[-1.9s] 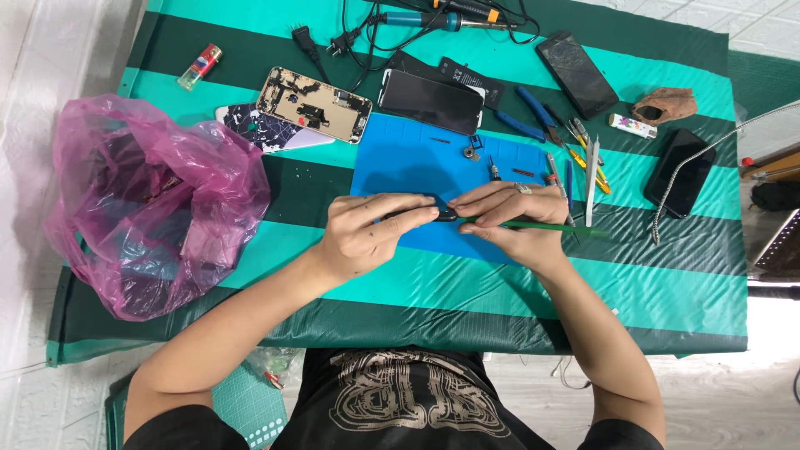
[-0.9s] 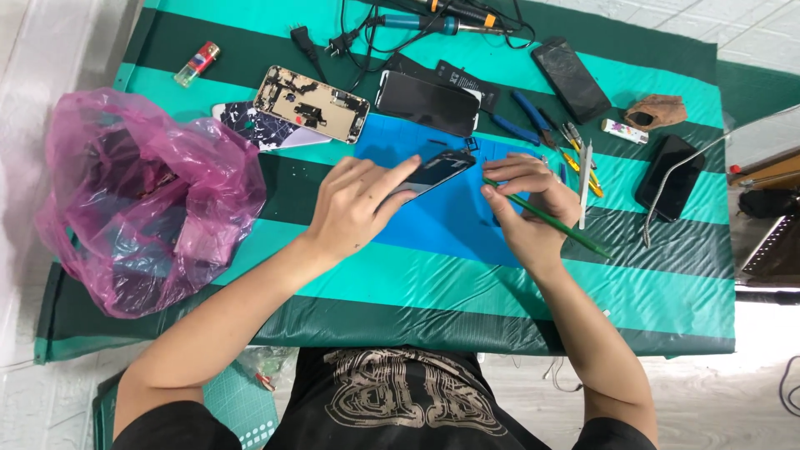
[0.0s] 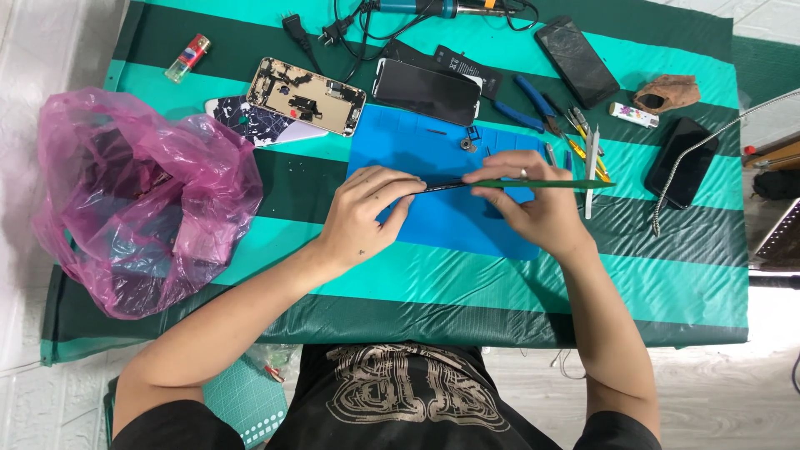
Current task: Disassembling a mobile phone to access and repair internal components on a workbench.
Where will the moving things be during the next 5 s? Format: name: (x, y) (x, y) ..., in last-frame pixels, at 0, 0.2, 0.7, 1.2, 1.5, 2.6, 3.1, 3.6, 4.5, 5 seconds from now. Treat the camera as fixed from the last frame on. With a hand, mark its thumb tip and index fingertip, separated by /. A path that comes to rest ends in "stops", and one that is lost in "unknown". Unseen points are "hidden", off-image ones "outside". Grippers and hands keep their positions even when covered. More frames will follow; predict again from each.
black smartphone with exposed interior: (432, 188) (432, 189) (433, 188) (432, 186) (430, 188) (427, 204) stops
green plastic pry tool: (542, 184) (557, 184) (569, 135) (546, 149) (521, 170) (529, 250) (528, 256) (543, 265) (545, 249) (549, 246)
left hand: (408, 189)/(426, 187) (408, 190)/(422, 183) (408, 191)/(420, 188) (409, 196)/(407, 182) (390, 211)/(400, 180) (415, 203)/(424, 209) (413, 203)/(426, 211) (418, 215)/(430, 217) (420, 210)/(425, 204) (420, 211)/(426, 211)
right hand: (472, 189)/(480, 171) (476, 181)/(486, 179) (502, 163)/(514, 151) (507, 157)/(487, 161) (468, 174)/(456, 174) (455, 226)/(464, 222) (453, 221)/(458, 223) (456, 227)/(458, 231) (460, 215)/(464, 217) (458, 222)/(460, 220)

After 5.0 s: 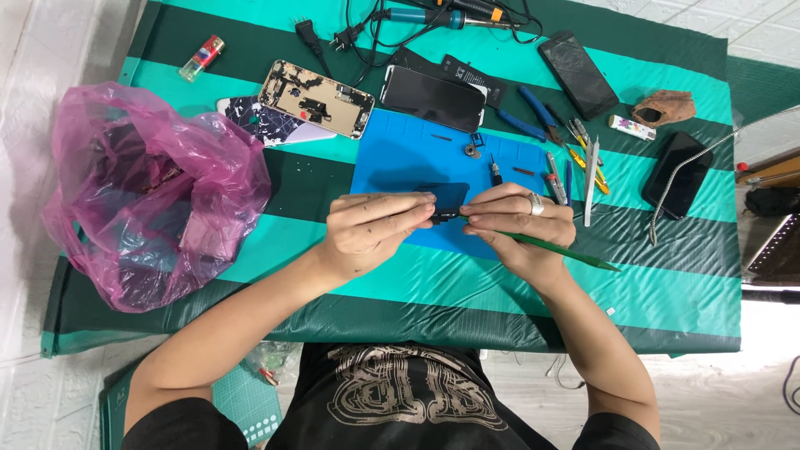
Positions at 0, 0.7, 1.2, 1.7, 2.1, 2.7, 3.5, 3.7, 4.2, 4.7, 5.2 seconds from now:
black smartphone with exposed interior: (440, 202) (440, 197) (433, 189) (422, 177) (421, 177) (420, 183) (415, 181) (416, 182) (419, 179) (422, 185) (425, 189)
green plastic pry tool: (552, 249) (537, 265) (541, 256) (540, 195) (535, 195) (499, 232) (485, 237) (484, 237) (485, 226) (506, 221) (517, 215)
left hand: (428, 213)/(434, 213) (422, 212)/(431, 211) (414, 199)/(423, 187) (376, 161)/(414, 165) (379, 160)/(414, 170) (397, 182)/(422, 184) (402, 180)/(425, 184) (401, 180)/(426, 183) (404, 181)/(430, 179) (408, 190)/(432, 189) (418, 190)/(438, 191)
right hand: (465, 224)/(466, 222) (457, 219)/(457, 222) (469, 207)/(469, 210) (482, 177)/(483, 172) (478, 181)/(477, 172) (461, 192)/(454, 199) (457, 188)/(452, 194) (460, 186)/(455, 190) (465, 179)/(462, 183) (471, 194)/(465, 197) (473, 200)/(467, 202)

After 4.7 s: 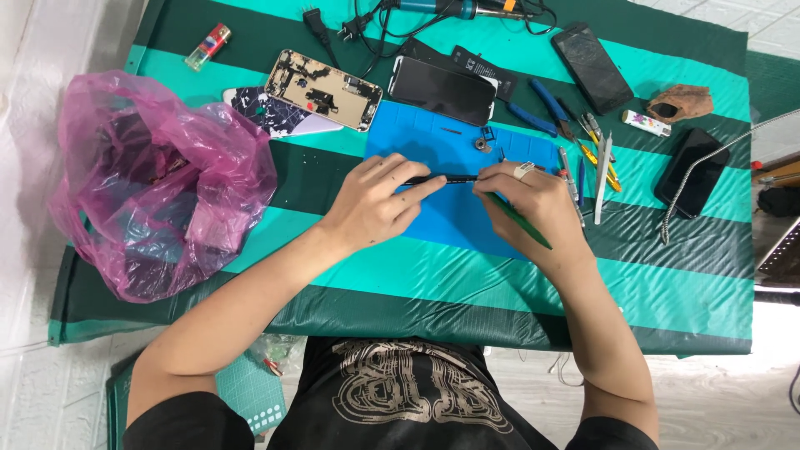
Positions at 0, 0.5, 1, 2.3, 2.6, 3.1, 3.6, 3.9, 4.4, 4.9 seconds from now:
black smartphone with exposed interior: (431, 180) (434, 184) (435, 183) (436, 169) (434, 169) (434, 168) (426, 158) (421, 152) (402, 169) (427, 180)
green plastic pry tool: (516, 217) (527, 211) (529, 204) (541, 199) (542, 197) (551, 180) (575, 169) (519, 172) (450, 193) hidden
left hand: (417, 185)/(441, 184) (427, 184)/(447, 186) (424, 180)/(446, 183) (410, 166)/(441, 159) (415, 169)/(442, 160) (422, 177)/(443, 156) (416, 182)/(438, 138) (408, 176)/(430, 126) (407, 197)/(384, 153) (425, 205)/(419, 161)
right hand: (481, 189)/(474, 192) (483, 196)/(476, 198) (484, 192)/(478, 194) (482, 177)/(484, 172) (483, 174)/(485, 173) (481, 168)/(487, 166) (506, 162)/(518, 154) (487, 183)/(519, 206) (483, 186)/(505, 213) (432, 245)/(447, 161)

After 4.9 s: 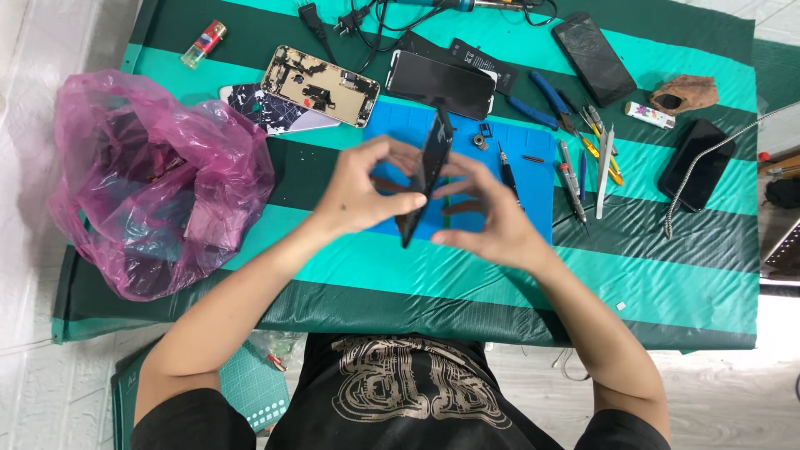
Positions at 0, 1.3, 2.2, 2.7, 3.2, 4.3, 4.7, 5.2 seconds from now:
black smartphone with exposed interior: (426, 175) (444, 182) (435, 180) (453, 174) (463, 167) (446, 172) (434, 175) (438, 178)
left hand: (425, 200)/(419, 156) (433, 220)/(440, 158) (420, 228)/(436, 148) (430, 237)/(442, 144) (445, 239)/(449, 148) (435, 228)/(441, 144) (425, 230)/(435, 135) (422, 233)/(436, 141)
right hand: (433, 241)/(446, 156) (427, 237)/(442, 154) (423, 242)/(448, 145) stops

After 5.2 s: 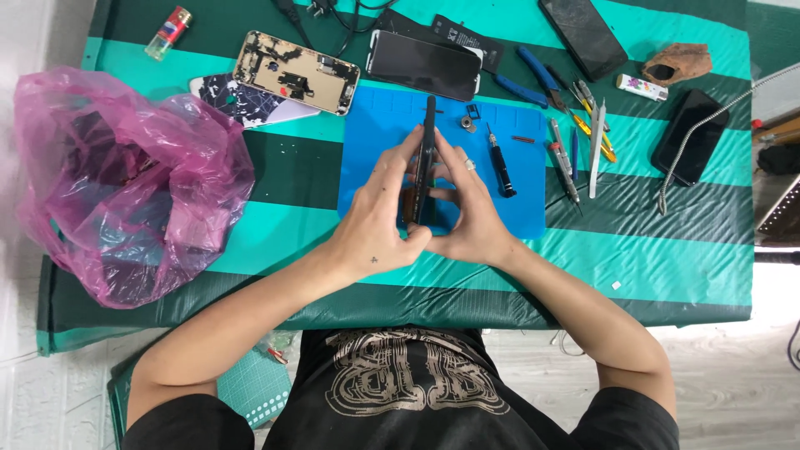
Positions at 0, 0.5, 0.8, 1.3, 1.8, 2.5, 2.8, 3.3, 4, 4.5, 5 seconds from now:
black smartphone with exposed interior: (424, 166) (422, 174) (422, 175) (427, 170) (426, 179) (426, 189) (417, 199) (429, 195) (428, 191) (420, 178) (394, 147)
left hand: (409, 224)/(418, 127) (411, 226)/(423, 135) (411, 226)/(425, 137) (434, 207)/(413, 118) (427, 223)/(426, 124) (417, 235)/(434, 133) (404, 228)/(445, 153) (410, 233)/(447, 177) (415, 233)/(440, 182) (418, 220)/(432, 135) (414, 188)/(368, 92)
right hand: (407, 229)/(435, 130) (408, 229)/(436, 132) (407, 229)/(434, 130) (424, 245)/(424, 143) (427, 229)/(434, 135) (420, 238)/(448, 132) (413, 238)/(444, 142) (416, 232)/(454, 157) (409, 229)/(449, 168) (449, 222)/(430, 145) (448, 185)/(437, 191)

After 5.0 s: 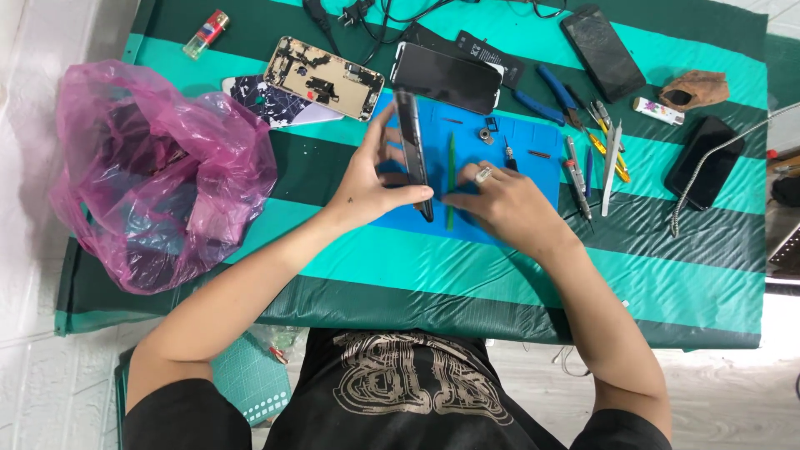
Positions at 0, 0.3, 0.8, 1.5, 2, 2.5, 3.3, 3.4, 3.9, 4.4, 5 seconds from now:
black smartphone with exposed interior: (414, 155) (409, 149) (408, 160) (419, 179) (420, 186) (421, 188) (422, 190) (422, 191) (423, 194) (422, 193) (421, 200)
green plastic pry tool: (450, 180) (473, 201) (483, 175) (490, 225) (491, 236) (489, 239) (482, 237) (481, 239) (477, 241) (476, 239) (465, 242)
left hand: (431, 195)/(393, 101) (429, 187)/(389, 104) (437, 203)/(401, 118) (448, 218)/(430, 152) (446, 222)/(428, 153) (447, 224)/(428, 152) (442, 221)/(418, 163) (443, 222)/(420, 162) (444, 225)/(419, 166) (446, 222)/(411, 159) (439, 226)/(426, 145)
right hand: (464, 195)/(452, 200) (479, 194)/(475, 193) (479, 181)/(484, 163) (470, 202)/(459, 157) (469, 210)/(454, 162) (467, 213)/(451, 165) (466, 213)/(454, 166) (465, 214)/(452, 167) (459, 207)/(439, 172) (457, 200)/(438, 175) (453, 201)/(447, 152)

